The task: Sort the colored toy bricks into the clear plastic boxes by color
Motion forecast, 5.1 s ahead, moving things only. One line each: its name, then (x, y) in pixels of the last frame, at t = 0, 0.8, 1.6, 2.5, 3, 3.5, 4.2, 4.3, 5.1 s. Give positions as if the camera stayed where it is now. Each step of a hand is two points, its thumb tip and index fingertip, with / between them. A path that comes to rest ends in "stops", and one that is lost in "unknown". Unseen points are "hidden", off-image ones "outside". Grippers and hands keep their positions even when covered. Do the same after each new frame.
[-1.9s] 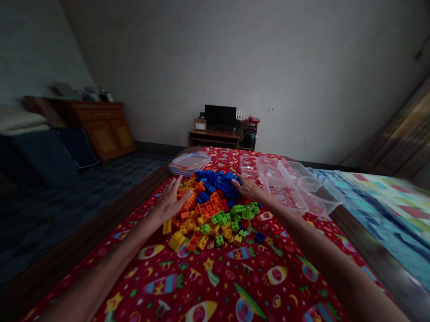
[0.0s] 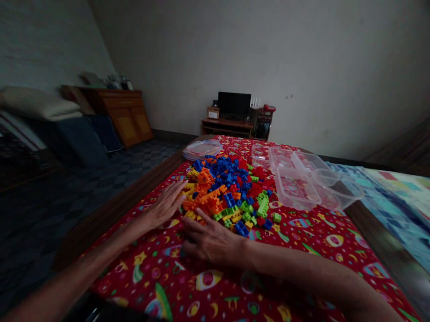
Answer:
pile of colored toy bricks: (225, 193) (230, 193) (227, 196) (227, 193) (231, 197) (223, 200) (229, 201) stops
left hand: (184, 198)/(187, 182) (219, 198)/(221, 169) (225, 180)/(218, 159) (212, 227)/(231, 218) (218, 184)/(223, 169) (183, 173)/(186, 167) (223, 160)/(222, 152) (233, 161)/(233, 153) (191, 224)/(191, 186)
right hand: (192, 251)/(186, 247) (248, 178)/(246, 164) (225, 173)/(230, 163) (224, 150)/(226, 150) (219, 169)/(224, 172) (207, 160)/(212, 162) (237, 157)/(234, 158) (246, 156)/(246, 159) unknown

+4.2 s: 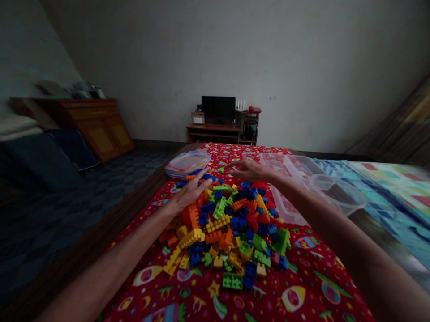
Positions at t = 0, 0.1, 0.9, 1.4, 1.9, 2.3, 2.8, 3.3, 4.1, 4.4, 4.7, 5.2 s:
pile of colored toy bricks: (225, 228) (226, 228) (228, 225) (233, 228) (235, 232) (238, 228) (233, 226) (229, 221) (222, 216) (219, 213) (224, 215) (223, 219)
left hand: (214, 181)/(212, 168) (225, 181)/(224, 168) (182, 269)/(178, 214) (224, 215)/(213, 185) (248, 180)/(238, 158) (233, 262)/(246, 220) (219, 242)/(232, 226) (197, 317)/(219, 275) outside/(220, 304) (221, 257)/(238, 240) (177, 237)/(184, 216) (191, 222)/(195, 200)
right hand: (229, 174)/(225, 174) (240, 171)/(239, 173) unknown

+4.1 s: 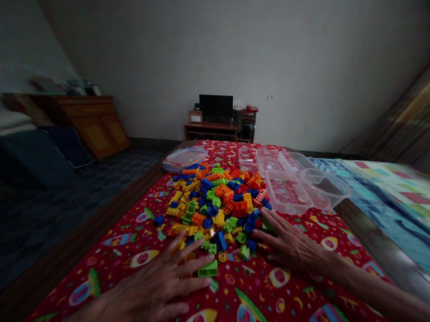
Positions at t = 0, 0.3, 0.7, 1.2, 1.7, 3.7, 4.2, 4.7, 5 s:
pile of colored toy bricks: (215, 206) (213, 203) (217, 205) (216, 208) (214, 212) (216, 215) (217, 216) (220, 210) (217, 216)
left hand: (187, 305)/(212, 282) (214, 244)/(230, 228) (172, 225)/(179, 205) (185, 212)/(189, 191) (185, 177)/(189, 176) (217, 157)/(218, 160) (225, 160)/(227, 168) (202, 182)/(206, 173) (204, 195)/(204, 182)
right hand: (269, 248)/(254, 232) (246, 233)/(231, 219) (276, 243)/(263, 225) (251, 236)/(244, 215) (220, 178)/(216, 173) (235, 174)/(230, 170) (248, 185)/(240, 179) (231, 258)/(216, 237) (232, 220)/(227, 214)

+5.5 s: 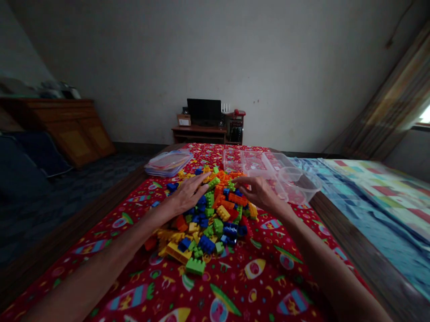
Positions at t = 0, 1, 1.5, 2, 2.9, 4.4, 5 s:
pile of colored toy bricks: (202, 216) (200, 205) (203, 213) (202, 206) stops
long orange toy brick: hidden hidden hidden (231, 176) (220, 174) (229, 159) (230, 161)
left hand: (207, 186)/(210, 173) (211, 239)/(216, 205) (209, 186)/(212, 177) (212, 179)/(214, 178) (215, 175)/(213, 173) (218, 176)/(221, 172) (210, 174)/(215, 166)
right hand: (240, 187)/(231, 185) (221, 253)/(211, 239) (230, 189)/(221, 186) (246, 178)/(241, 179) (225, 174)/(220, 173) (231, 154)/(230, 157) (229, 172)/(222, 172)

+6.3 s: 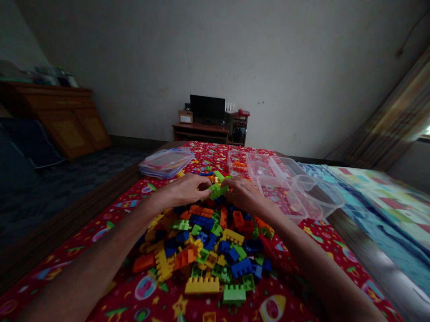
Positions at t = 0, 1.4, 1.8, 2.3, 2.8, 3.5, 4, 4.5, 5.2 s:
lime green toy bricks: (218, 190) (222, 184) (230, 173) (270, 155) (273, 159) (273, 161) (273, 161) (273, 162) (291, 176)
left hand: (211, 191)/(210, 194) (211, 178)/(219, 177) (213, 172)/(220, 170) (213, 175)/(218, 175) (202, 173)/(205, 173) (204, 182)/(209, 179) (208, 183)/(213, 181) (208, 184)/(212, 181) (207, 185)/(209, 182)
right hand: (227, 193)/(222, 192) (226, 191)/(217, 179) (235, 179)/(228, 168) (272, 164)/(270, 161) (277, 167)/(273, 164) (275, 168)/(272, 167) (276, 169)/(270, 167) (276, 170)/(271, 168) (297, 162)/(294, 156)

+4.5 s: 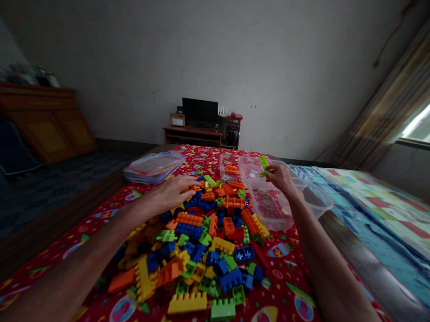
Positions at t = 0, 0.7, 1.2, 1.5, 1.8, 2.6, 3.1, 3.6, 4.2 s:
lime green toy bricks: (264, 166) (282, 180) stops
left hand: (196, 190)/(202, 187) (196, 191)/(199, 187) (196, 194)/(204, 181) (195, 196)/(200, 192) (190, 192)/(196, 191) (195, 186)/(199, 182) (210, 206)/(213, 195) (206, 193)/(205, 187) (199, 203)/(200, 186)
right hand: (267, 174)/(262, 171) (287, 165)/(285, 160) (232, 183)/(226, 176) (217, 205)/(211, 191) (222, 197)/(212, 186) (221, 195)/(215, 193) (214, 186)/(220, 185) (224, 183)/(216, 181) (222, 192)/(218, 183)

